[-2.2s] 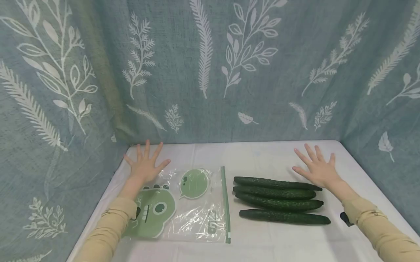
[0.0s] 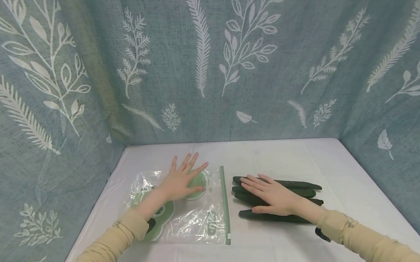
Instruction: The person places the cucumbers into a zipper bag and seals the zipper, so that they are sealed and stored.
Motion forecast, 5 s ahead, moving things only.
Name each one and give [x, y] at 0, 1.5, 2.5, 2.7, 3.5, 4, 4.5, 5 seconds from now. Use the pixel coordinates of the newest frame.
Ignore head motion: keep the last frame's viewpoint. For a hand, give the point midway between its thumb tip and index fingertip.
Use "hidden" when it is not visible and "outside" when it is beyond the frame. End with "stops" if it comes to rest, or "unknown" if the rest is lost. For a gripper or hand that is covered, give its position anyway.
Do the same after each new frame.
left hand: [198, 174] [215, 206] [214, 206] [213, 204] [210, 200] [209, 198] [207, 193] [207, 191]
right hand: [238, 194] [221, 219] unknown

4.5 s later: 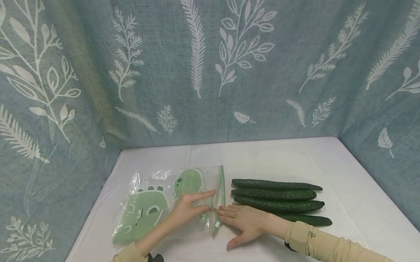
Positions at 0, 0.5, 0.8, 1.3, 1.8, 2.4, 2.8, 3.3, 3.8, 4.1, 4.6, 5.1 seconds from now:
right hand: [213, 226] [213, 226] [212, 225] [210, 218] [225, 209] [249, 206] [266, 206] [286, 211] [286, 215] [285, 220] stops

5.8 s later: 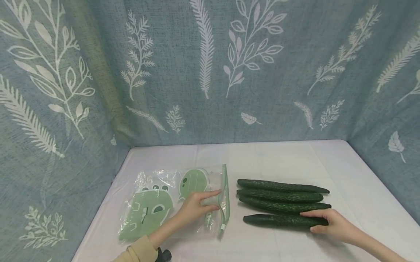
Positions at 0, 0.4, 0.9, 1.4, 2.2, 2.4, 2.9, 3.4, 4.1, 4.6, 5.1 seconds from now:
straight dark green cucumber: [289, 221] [289, 221] [289, 221] [289, 221] [263, 216] [257, 215] [248, 212] [239, 211] [226, 208] [218, 207] [211, 204]
right hand: [292, 219] [291, 216] [289, 209] [280, 207] [265, 207] [260, 206] [252, 205] [244, 203] [231, 203] [221, 203] [212, 202]

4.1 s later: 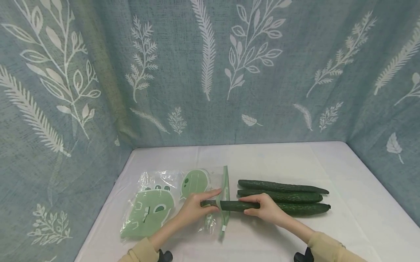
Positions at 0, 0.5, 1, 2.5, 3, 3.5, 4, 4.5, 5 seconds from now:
straight dark green cucumber: [227, 205] [220, 205] [212, 203] hidden hidden [184, 213] stops
right hand: [232, 203] [222, 203] [213, 202] unknown

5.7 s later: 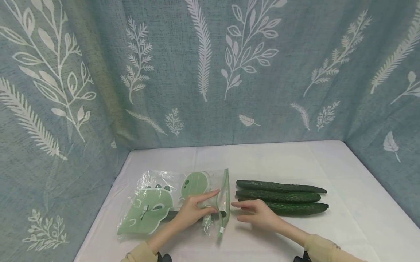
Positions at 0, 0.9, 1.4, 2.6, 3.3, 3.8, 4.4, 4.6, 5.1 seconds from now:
right hand: [225, 207] [243, 205] [255, 204] [285, 198] [284, 203] [283, 207] stops

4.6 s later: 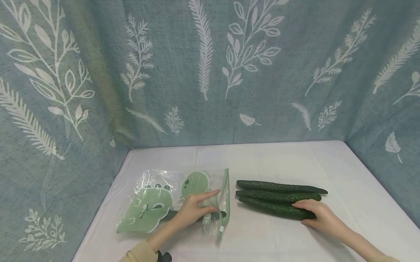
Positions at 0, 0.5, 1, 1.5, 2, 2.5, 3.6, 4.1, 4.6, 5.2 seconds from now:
curved dark green cucumber: [282, 211] [281, 211] [282, 212] [281, 211] [282, 210] [280, 204] [271, 204] [266, 207] [259, 207] [250, 207]
right hand: [285, 211] [285, 210] [283, 211] [283, 211] [283, 211] [283, 204] [274, 204] [269, 206] [263, 206] [253, 205]

